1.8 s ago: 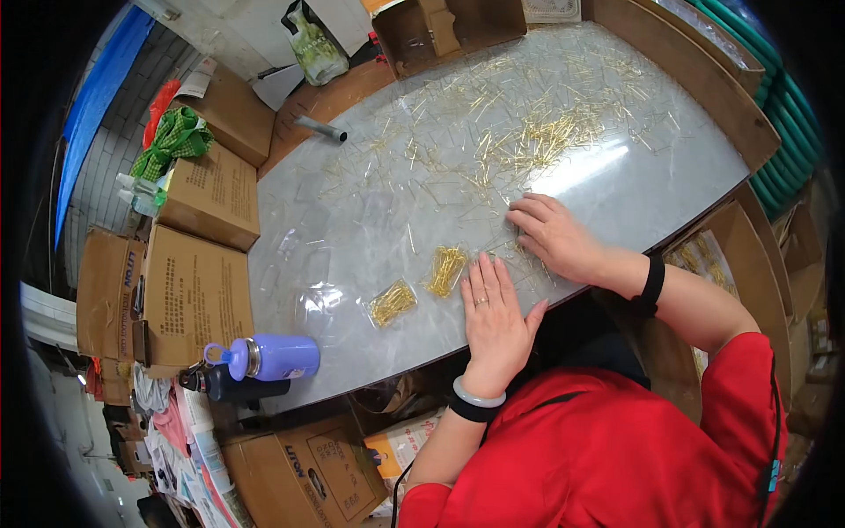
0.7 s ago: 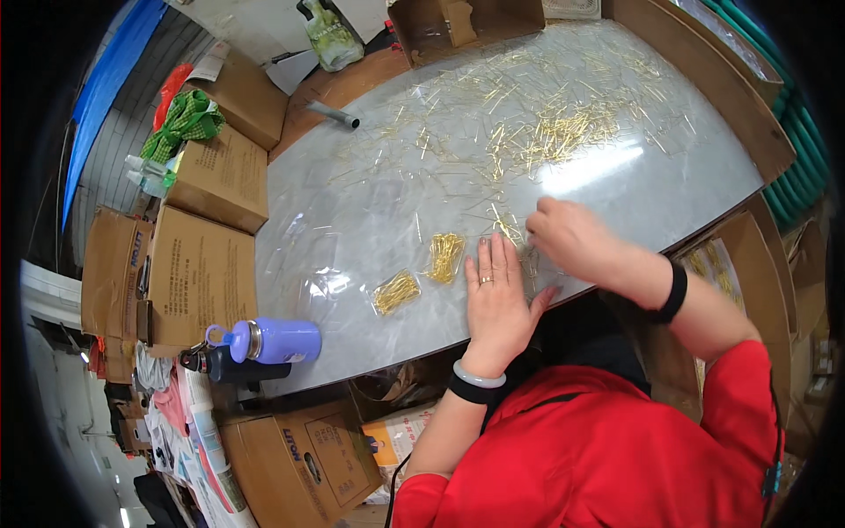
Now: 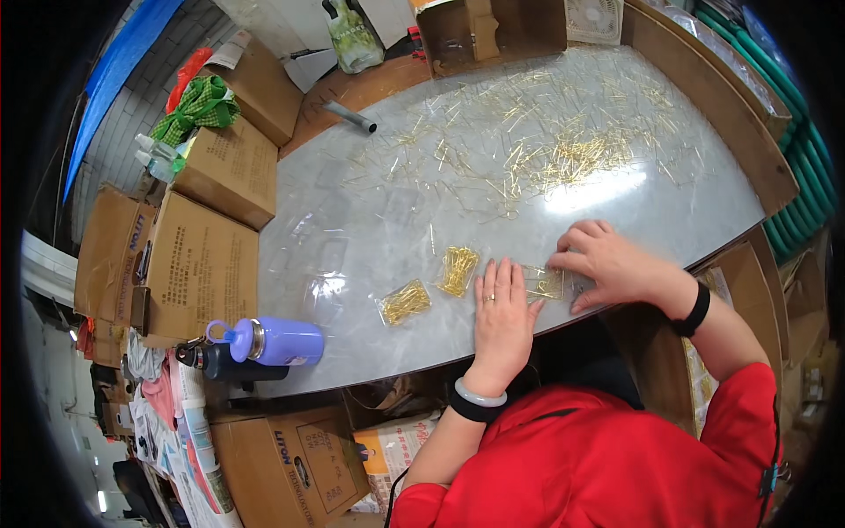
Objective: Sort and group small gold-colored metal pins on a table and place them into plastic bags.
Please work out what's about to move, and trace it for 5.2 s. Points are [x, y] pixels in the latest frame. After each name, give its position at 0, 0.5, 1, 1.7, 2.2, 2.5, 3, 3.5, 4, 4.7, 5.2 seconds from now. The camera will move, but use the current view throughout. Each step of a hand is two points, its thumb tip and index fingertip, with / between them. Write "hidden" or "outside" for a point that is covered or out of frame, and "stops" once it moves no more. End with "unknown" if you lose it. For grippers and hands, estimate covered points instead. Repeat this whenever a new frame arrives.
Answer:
clear plastic tray of gold pins: [404, 302] [404, 302] [404, 302] [404, 302] [404, 302] [404, 302] [404, 302] [404, 302] [404, 302] [404, 302] [412, 331]
small bunch of gold pins: [543, 281] [535, 288] [546, 291] [535, 293] [527, 295] [523, 298] [517, 303] [510, 308] stops
left hand: [540, 303]/[516, 263] [539, 305]/[528, 266] [540, 312]/[530, 268] [526, 303]/[512, 251] [523, 319]/[507, 271] [519, 314]/[515, 277] [517, 315]/[505, 269] [386, 318]/[376, 317] [500, 334]/[471, 341] [395, 343]/[396, 352] [390, 342]/[399, 350]
right hand: [573, 298]/[556, 264] [538, 306]/[537, 265] [559, 310]/[543, 267] [539, 304]/[522, 277] [556, 307]/[538, 276] [544, 313]/[528, 274] [538, 313]/[523, 285] [540, 312]/[523, 293] [541, 311]/[523, 293] [533, 313]/[518, 289] [535, 313]/[525, 294]

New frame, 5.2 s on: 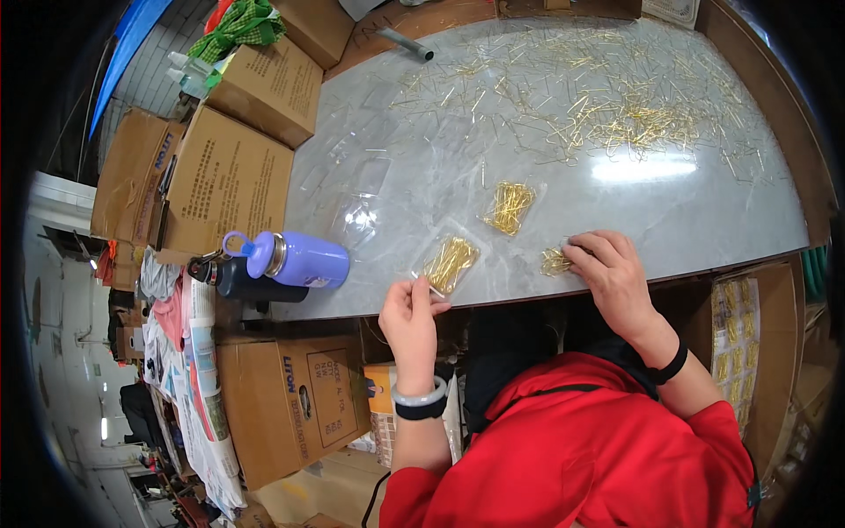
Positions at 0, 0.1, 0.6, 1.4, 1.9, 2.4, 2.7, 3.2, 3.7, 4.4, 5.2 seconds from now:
clear plastic tray of gold pins: [449, 264] [451, 275] [540, 262] [533, 345] [563, 266] [581, 255] [586, 254] [591, 257] [587, 252] [586, 250] [559, 257]
left hand: [420, 276]/[427, 286] [419, 290]/[429, 298] [504, 271]/[514, 273] [514, 334]/[521, 338] [555, 277]/[542, 239] [558, 280]/[555, 240] [554, 280]/[558, 245] [553, 272]/[563, 237] [554, 270]/[559, 236] [562, 273]/[553, 231] [560, 286]/[517, 218]
right hand: [577, 271]/[571, 248] [577, 271]/[572, 247] [581, 264]/[574, 245] [553, 339]/[540, 320] [575, 270]/[563, 246] [580, 292]/[583, 242] [593, 282]/[585, 255] [597, 249]/[588, 235] [574, 225]/[578, 222] [582, 267]/[593, 223] [554, 253]/[556, 240]

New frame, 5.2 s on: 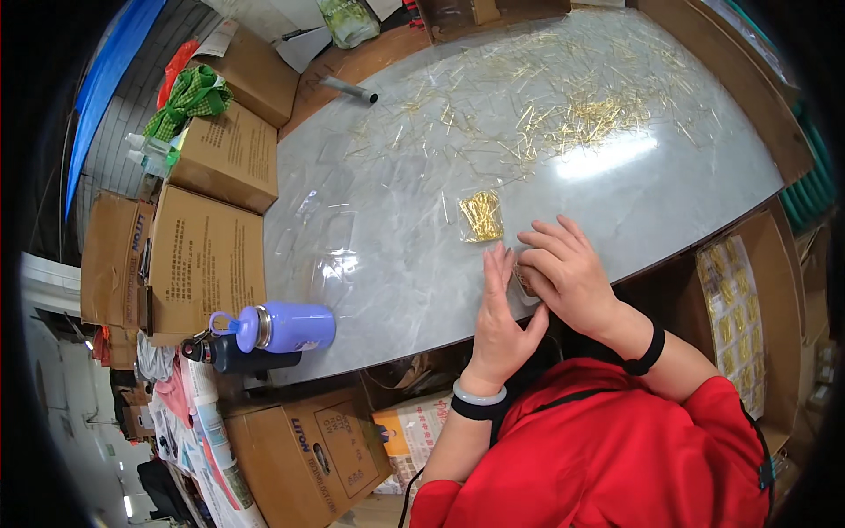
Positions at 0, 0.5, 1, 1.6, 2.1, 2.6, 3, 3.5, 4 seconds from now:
clear plastic tray of gold pins: [531, 280] [543, 268] [546, 274] [678, 201] [733, 166] stops
small bunch of gold pins: hidden hidden hidden hidden hidden [483, 173] [530, 213] [542, 215] [542, 240]
left hand: [542, 302]/[485, 247] [559, 303]/[522, 248] [548, 309]/[487, 253] [536, 308]/[487, 253] [517, 277]/[488, 226] [495, 313]/[476, 267] [521, 323]/[516, 292] [528, 282]/[507, 250] [528, 288]/[512, 245]
right hand: [529, 272]/[528, 258] [546, 274]/[536, 241] [532, 268]/[528, 236] [703, 172]/[706, 157] [550, 156]/[531, 113] [504, 216]/[486, 180] [551, 274]/[535, 224] [561, 258]/[542, 232] [559, 263]/[551, 220]

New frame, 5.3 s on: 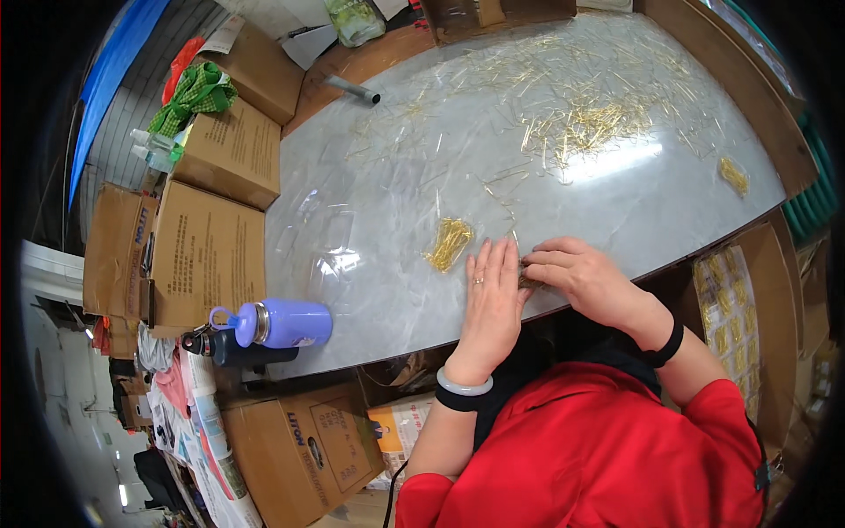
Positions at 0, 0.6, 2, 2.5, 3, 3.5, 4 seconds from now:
small bunch of gold pins: [528, 277] [540, 274] [515, 277] [528, 271] [532, 268] [545, 258] [546, 262]
left hand: [523, 288]/[513, 246] [526, 289]/[516, 244] [509, 307]/[481, 265] [531, 289]/[511, 255] [526, 288]/[516, 247] [530, 284]/[520, 235] [536, 288]/[527, 245]
right hand: [554, 281]/[530, 266] [552, 231]/[530, 211] [541, 290]/[532, 258] [545, 281]/[530, 254] [546, 277]/[529, 253] [560, 271]/[545, 214] [570, 283]/[556, 229]

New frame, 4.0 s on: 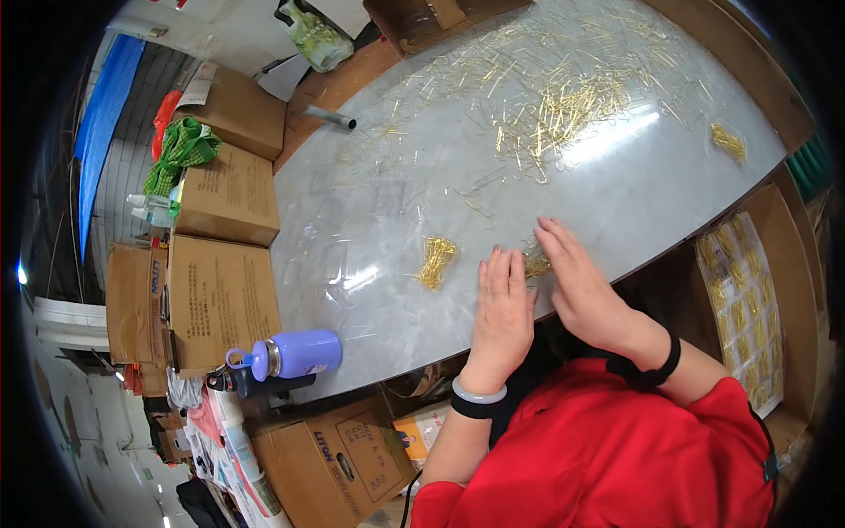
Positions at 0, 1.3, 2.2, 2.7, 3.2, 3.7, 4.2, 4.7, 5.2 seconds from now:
clear plastic tray of gold pins: [436, 261] [452, 267] [467, 268] [466, 269] [432, 274] stops
small bunch of gold pins: [536, 265] [516, 276] [516, 276] [516, 276] [516, 276] [519, 272] stops
left hand: [531, 292]/[515, 251] [476, 298]/[442, 268] [483, 290]/[454, 264] [484, 290]/[452, 265] [481, 300]/[450, 268] [527, 287]/[495, 255] [527, 287]/[504, 253] [530, 286]/[494, 251] [521, 293]/[507, 250]
right hand: [563, 284]/[540, 231] [481, 241]/[484, 231] [494, 234]/[499, 225] [502, 248]/[500, 237] [533, 252]/[516, 239] [522, 250]/[510, 243] [439, 206]/[428, 203] [534, 250]/[508, 240] [549, 278]/[516, 245]

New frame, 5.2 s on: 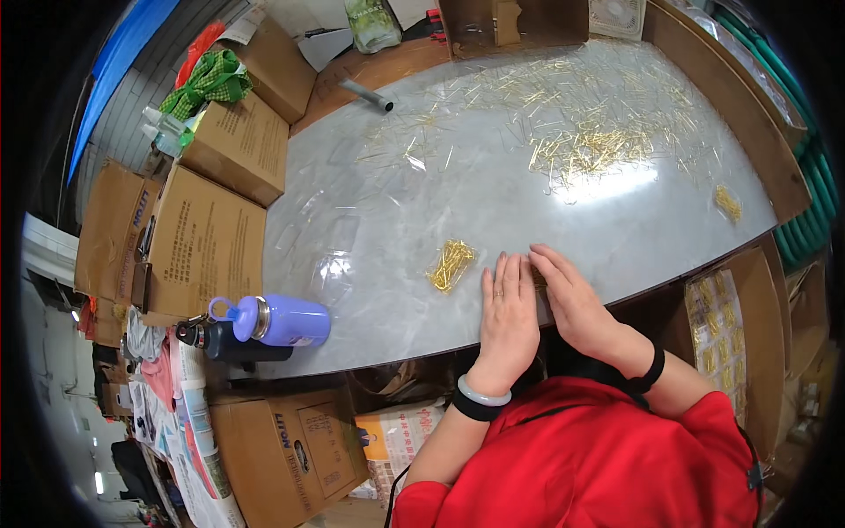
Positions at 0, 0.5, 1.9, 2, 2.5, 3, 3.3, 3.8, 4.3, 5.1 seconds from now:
clear plastic tray of gold pins: [450, 265] [450, 265] [443, 275] [450, 306] [505, 358] [508, 348] [513, 307] [532, 296] [537, 292] [538, 293]
small bunch of gold pins: [539, 280] hidden [520, 291] [522, 292] [507, 344] hidden hidden hidden hidden hidden
left hand: [526, 301]/[522, 258] [523, 299]/[511, 254] [432, 299]/[436, 305] [436, 336]/[440, 335] [490, 373]/[495, 375] [497, 359]/[504, 357] [502, 321]/[497, 326] [521, 322]/[504, 294] [528, 313]/[514, 275] [528, 314]/[515, 277]
right hand: [556, 291]/[534, 254] [544, 296]/[528, 273] [551, 291]/[530, 272] [552, 292]/[532, 273] [536, 341]/[515, 326] [534, 343]/[514, 333] [537, 309]/[517, 293] [564, 282]/[544, 250] [556, 294]/[552, 254] [551, 278]/[547, 266]

